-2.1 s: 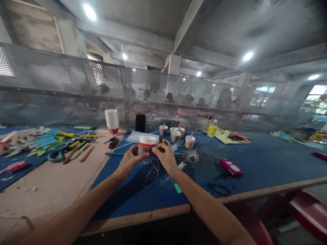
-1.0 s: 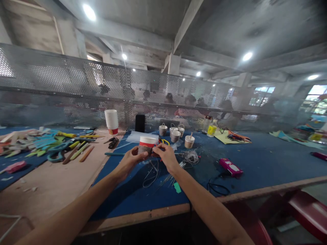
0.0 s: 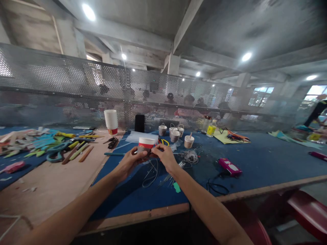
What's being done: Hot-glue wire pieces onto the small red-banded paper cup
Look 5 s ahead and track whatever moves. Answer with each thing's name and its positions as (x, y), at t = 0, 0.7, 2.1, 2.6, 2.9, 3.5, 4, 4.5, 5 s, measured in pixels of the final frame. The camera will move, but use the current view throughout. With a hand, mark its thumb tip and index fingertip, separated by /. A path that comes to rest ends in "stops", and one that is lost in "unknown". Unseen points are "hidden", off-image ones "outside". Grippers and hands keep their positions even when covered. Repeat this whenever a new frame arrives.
small red-banded paper cup: (146, 146) (140, 143) stops
blue hot glue gun: hidden hidden (166, 142) (167, 138) (165, 145) (160, 148) stops
left hand: (147, 152)/(148, 148) (142, 147)/(144, 145) (140, 147)/(140, 146) stops
right hand: (151, 148)/(153, 151) (147, 155)/(147, 154) (167, 145)/(170, 147) (164, 146)/(163, 145) (159, 152)/(160, 154) (158, 153)/(160, 154) stops

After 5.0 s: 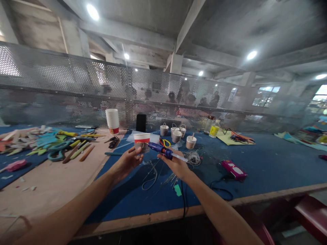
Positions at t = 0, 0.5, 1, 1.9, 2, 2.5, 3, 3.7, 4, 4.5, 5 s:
blue hot glue gun: (161, 150) (162, 150) (162, 149) (163, 148) (163, 148) (164, 147) (164, 146) (164, 146) (164, 146) (168, 142) (163, 149)
right hand: (159, 156)/(161, 155) (160, 155)/(162, 156) (160, 155)/(161, 155) (161, 154)/(163, 154) (161, 154)/(163, 154) (161, 153)/(163, 153) (162, 153)/(164, 153) (162, 153)/(164, 153) (162, 152)/(164, 153) (166, 147)/(169, 147) (163, 153)/(168, 157)

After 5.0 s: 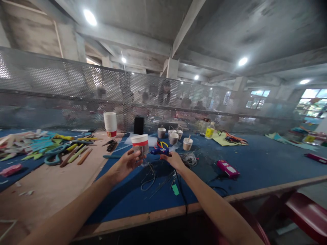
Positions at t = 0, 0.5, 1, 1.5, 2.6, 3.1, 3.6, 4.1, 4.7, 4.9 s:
small red-banded paper cup: (141, 146) (140, 147) (140, 146) (142, 147) (144, 149) stops
blue hot glue gun: (161, 151) (159, 158) (154, 158) stops
left hand: (141, 153)/(142, 147) (143, 153)/(142, 147) (143, 152)/(141, 147) (144, 153)/(145, 147) (145, 154)/(147, 147) (145, 155)/(147, 148) (144, 155)/(147, 148) (143, 154)/(148, 149) (146, 154)/(148, 149) (148, 156)/(147, 149)
right hand: (160, 155)/(165, 159) (160, 156)/(163, 156) (146, 152)/(149, 153) (153, 147)/(152, 150) (154, 148)/(153, 151) stops

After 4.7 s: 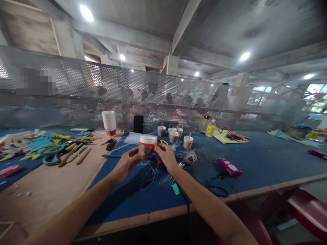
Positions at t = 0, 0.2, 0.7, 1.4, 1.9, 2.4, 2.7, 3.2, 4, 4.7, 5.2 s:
small red-banded paper cup: (147, 146) (146, 147) (144, 148) (144, 148) (144, 148) (142, 147) (141, 147) (137, 144) stops
blue hot glue gun: (155, 157) (155, 157) (155, 157) (155, 157) (155, 157) (155, 157) (155, 157) (155, 157) (161, 155) (170, 137) (166, 145)
left hand: (145, 153)/(147, 148) (148, 155)/(146, 148) (147, 155)/(147, 150) (146, 154)/(149, 150) (146, 154)/(149, 149) (143, 150)/(149, 148) (141, 149)/(147, 148) (138, 148)/(141, 146) stops
right hand: (155, 147)/(154, 151) (153, 148)/(153, 152) (151, 150)/(152, 155) (151, 149)/(152, 154) (151, 149)/(152, 154) (151, 147)/(149, 154) (151, 147)/(150, 152) (152, 152)/(153, 156) (164, 159)/(168, 163) (169, 143)/(170, 146) (160, 152)/(161, 155)

